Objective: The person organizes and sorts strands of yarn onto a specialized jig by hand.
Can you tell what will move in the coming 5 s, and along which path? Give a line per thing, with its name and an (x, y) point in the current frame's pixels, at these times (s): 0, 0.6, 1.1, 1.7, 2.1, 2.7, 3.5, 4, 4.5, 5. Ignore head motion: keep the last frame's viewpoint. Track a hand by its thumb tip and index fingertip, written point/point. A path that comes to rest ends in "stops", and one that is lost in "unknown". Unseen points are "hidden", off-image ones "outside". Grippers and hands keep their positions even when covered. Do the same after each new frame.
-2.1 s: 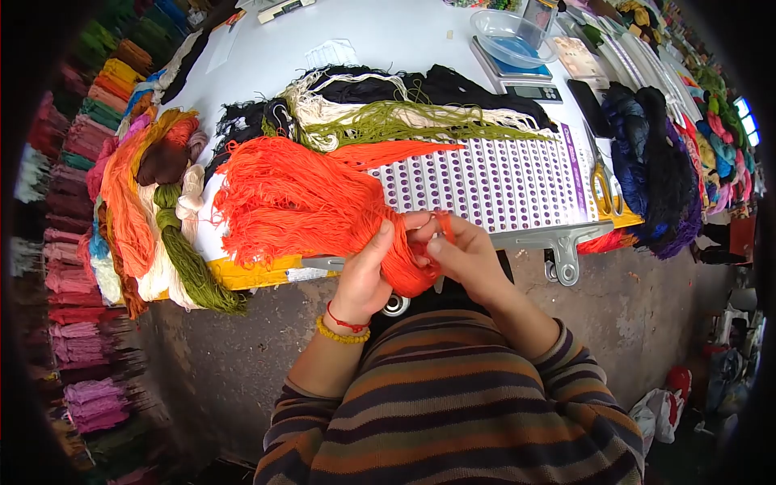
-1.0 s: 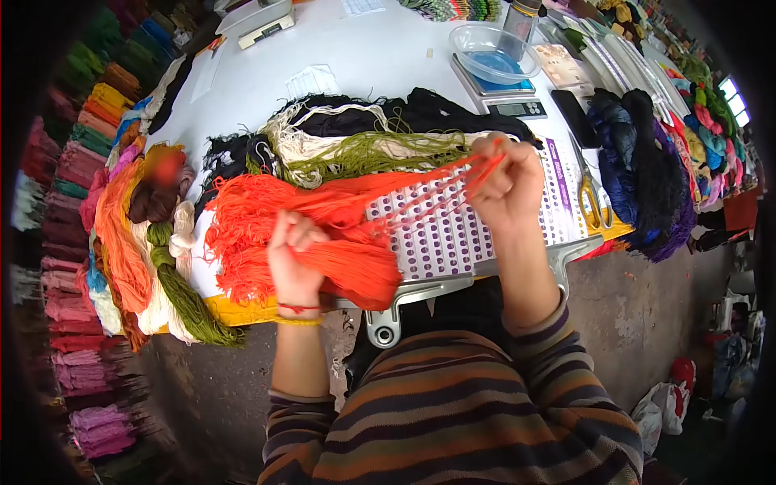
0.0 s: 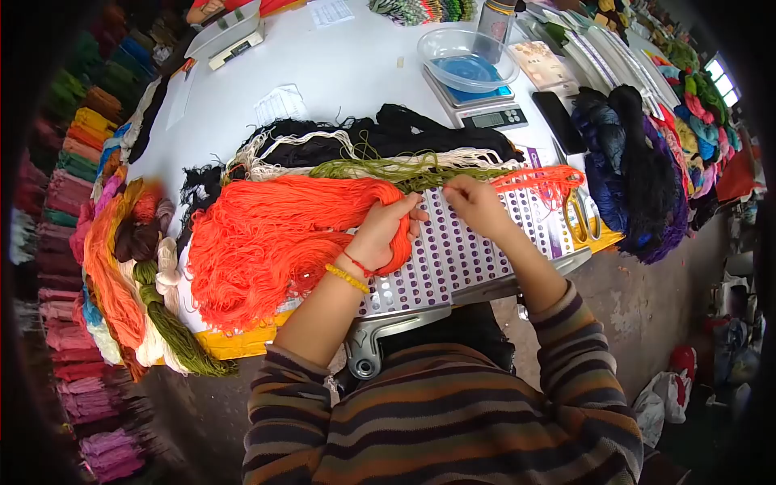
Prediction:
large orange yarn bundle: (289, 236) (287, 234) (288, 231) (282, 237) (283, 241) (243, 246) (236, 273) (238, 274) (268, 297) (265, 312)
thin orange yarn strands: (536, 179) (528, 180) (528, 182) (520, 190) (519, 195) (344, 204) hidden hidden hidden hidden
left hand: (415, 197)/(424, 204) (431, 197)/(436, 200) (433, 199)/(437, 204) (405, 197)/(400, 196) (425, 198)/(440, 200) (180, 220)/(178, 231) (314, 253)/(306, 253) (313, 252)/(306, 255) (394, 303)/(409, 302) (384, 340)/(403, 301)
right hand: (447, 193)/(448, 191) (444, 199)/(448, 195) (441, 197)/(445, 193) (444, 206)/(449, 198) (450, 206)/(451, 203) (438, 219)/(445, 186) (434, 220)/(443, 200) (435, 220)/(441, 203) (442, 214)/(446, 204) (393, 337)/(389, 333)

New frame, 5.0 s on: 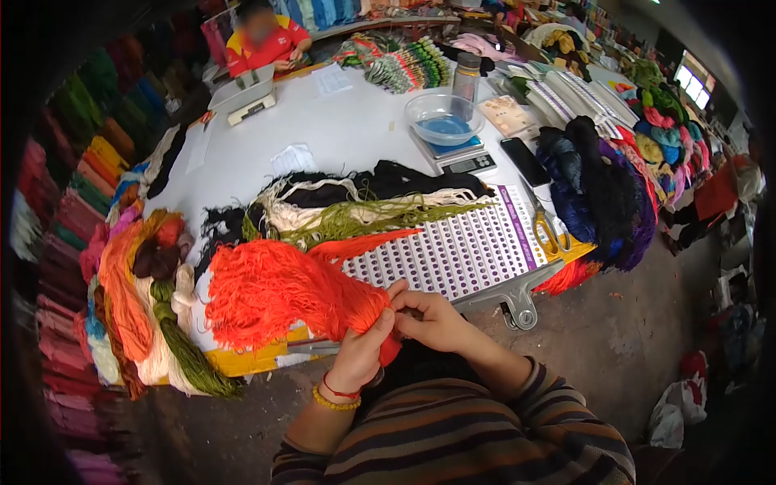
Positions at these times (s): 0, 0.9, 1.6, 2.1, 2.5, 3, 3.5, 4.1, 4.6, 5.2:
large orange yarn bundle: (291, 293) (294, 309) (298, 306) (298, 304) (297, 303) (297, 301) (297, 300) stops
thin orange yarn strands: hidden hidden hidden hidden (389, 319) (395, 313) (397, 304) (396, 306) (400, 304) (396, 309)
left hand: (386, 309)/(400, 286) (367, 323)/(376, 308) (374, 324)/(377, 306) (365, 317)/(372, 303) (359, 318)/(380, 312) (366, 322)/(388, 303) (362, 319)/(388, 303) (365, 317)/(389, 303) (373, 317)/(381, 308) (370, 314)/(379, 303)
right hand: (394, 319)/(390, 317) (390, 332)/(387, 332) (398, 321)/(393, 325) (388, 333)/(388, 328) (400, 322)/(395, 332) (382, 332)/(380, 328) (387, 320)/(385, 321) (386, 328)/(384, 329) (390, 320)/(391, 320) (387, 328)/(387, 328)

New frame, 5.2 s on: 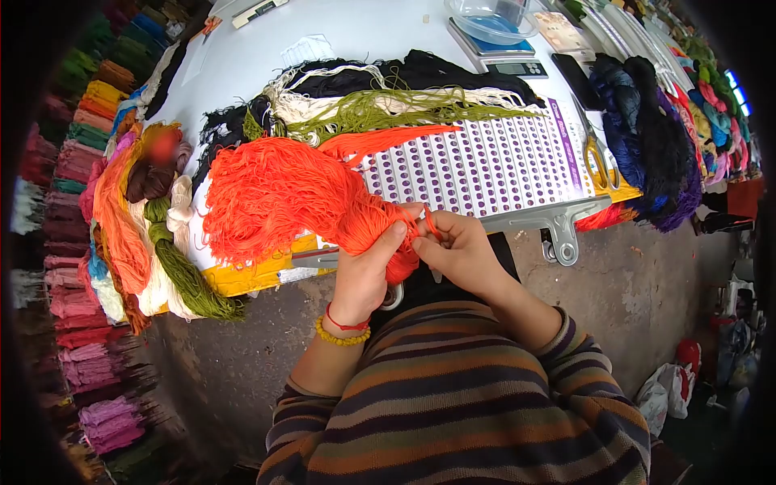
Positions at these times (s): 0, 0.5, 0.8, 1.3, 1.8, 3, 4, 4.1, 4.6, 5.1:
large orange yarn bundle: (301, 196) (301, 196) (302, 195) (295, 186) (244, 203) (323, 143) (318, 145) (320, 145) (326, 143) (310, 145)
thin orange yarn strands: (429, 219) (431, 214) (432, 207) (417, 148) (513, 129) (563, 120) (556, 126) (556, 128) (556, 123) (423, 125)
left hand: (397, 224)/(409, 210) (408, 231)/(400, 196) (395, 230)/(400, 195) (319, 174)/(328, 183) (135, 191)/(140, 185) (474, 122)/(476, 126) (440, 119)/(438, 116) (443, 120)/(440, 117) (473, 115)/(480, 123) (314, 127)/(306, 133)
right hand: (415, 243)/(415, 243) (421, 235)/(421, 239) (435, 224)/(429, 228) (440, 118)/(441, 131) (685, 138)/(679, 131) (484, 122)/(489, 122) (480, 132)/(487, 124) (481, 133)/(489, 125) (489, 127)/(491, 123) (476, 139)/(484, 112)

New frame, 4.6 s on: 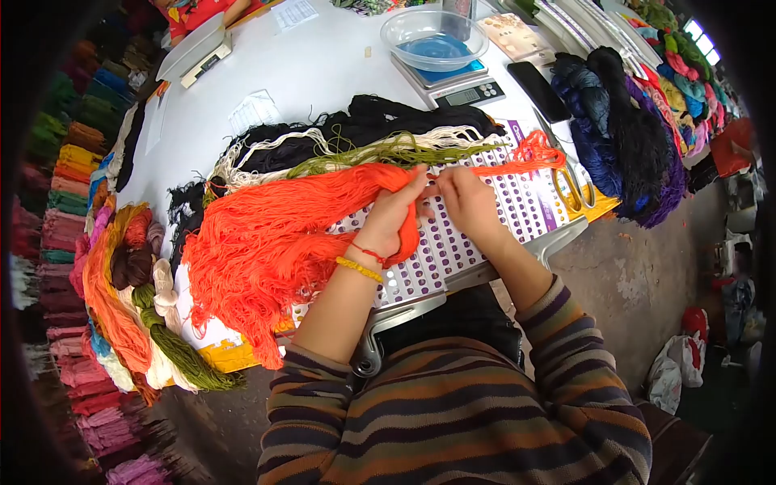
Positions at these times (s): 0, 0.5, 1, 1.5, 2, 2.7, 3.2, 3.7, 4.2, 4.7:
large orange yarn bundle: (276, 238) (265, 233) (212, 276) (268, 305) (265, 306) (268, 301) stops
thin orange yarn strands: (515, 164) (372, 193) hidden hidden hidden hidden hidden hidden hidden hidden
thin orange yarn strands: hidden hidden hidden (383, 290) (377, 306) (383, 305) (385, 308) (386, 310) (386, 313) (390, 317)
left hand: (421, 176)/(431, 179) (265, 213)/(259, 222) (261, 223)/(304, 235) (340, 290)/(381, 272) (369, 317)/(354, 271) (375, 318)/(356, 274) (375, 322)/(350, 272) (382, 329)/(347, 274) (376, 324)/(349, 275) (362, 323)/(366, 295)
right hand: (442, 183)/(444, 177) (431, 196)/(436, 163) (417, 209)/(418, 194) (398, 301)/(394, 300) (393, 322)/(387, 320) (390, 326)/(386, 322) (397, 322)/(394, 319) (392, 323)/(391, 321) (394, 323)/(392, 321) (391, 330)/(387, 330)

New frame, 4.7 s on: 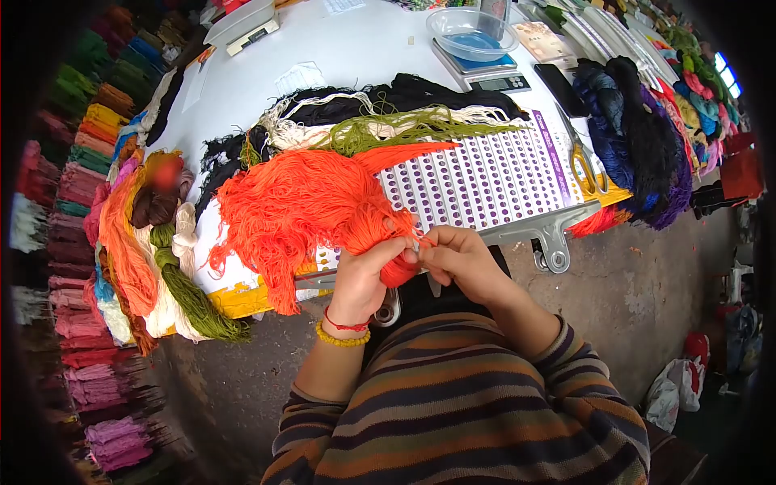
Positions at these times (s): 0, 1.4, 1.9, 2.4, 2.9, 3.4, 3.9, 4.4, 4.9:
large orange yarn bundle: (310, 209) (310, 205) (311, 204) (312, 206) (313, 203) (311, 191) (234, 231) (320, 177) (325, 172)
thin orange yarn strands: (423, 240) (436, 220) (426, 222) (420, 224) (429, 217) (438, 151) (605, 152) (555, 131) (554, 131)
left hand: (397, 241)/(403, 218) (404, 231)/(394, 210) (406, 230)/(397, 198) (416, 235)/(397, 191) (395, 229)/(413, 202) (267, 174)/(275, 169) (130, 197)/(134, 195) (463, 139)/(467, 151) (473, 139)/(477, 140)
right hand: (424, 253)/(419, 254) (426, 235)/(423, 239) (420, 241)/(420, 249) (422, 244)/(421, 252) (441, 241)/(440, 241) (491, 121)/(492, 127) (707, 143)/(703, 138) (483, 139)/(483, 141) (483, 140)/(487, 138)

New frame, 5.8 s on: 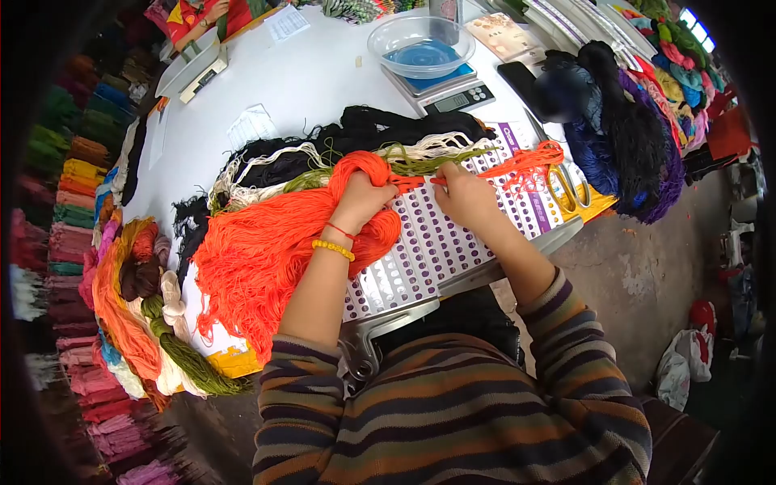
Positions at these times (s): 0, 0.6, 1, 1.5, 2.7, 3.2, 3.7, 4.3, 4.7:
large orange yarn bundle: (274, 245) (278, 248) (281, 246) (221, 277) (259, 310) (261, 308) (257, 315) (264, 307) (264, 306)
thin orange yarn strands: (519, 164) (518, 165) (489, 169) (327, 210) hidden hidden hidden hidden hidden
left hand: (397, 188)/(394, 187) (417, 180)/(430, 174) (372, 192)/(376, 199) (132, 246)/(138, 244) (361, 313)/(364, 289) (359, 311)/(360, 289) (344, 316)/(354, 305) (337, 308)/(378, 286) (336, 307)/(377, 286)
right hand: (441, 185)/(446, 178) (444, 187)/(448, 182) (434, 200)/(438, 170) (433, 200)/(436, 170) (383, 318)/(379, 321) (382, 323)/(379, 325) (413, 314)/(388, 334) (373, 323)/(366, 314) (373, 318)/(364, 312)

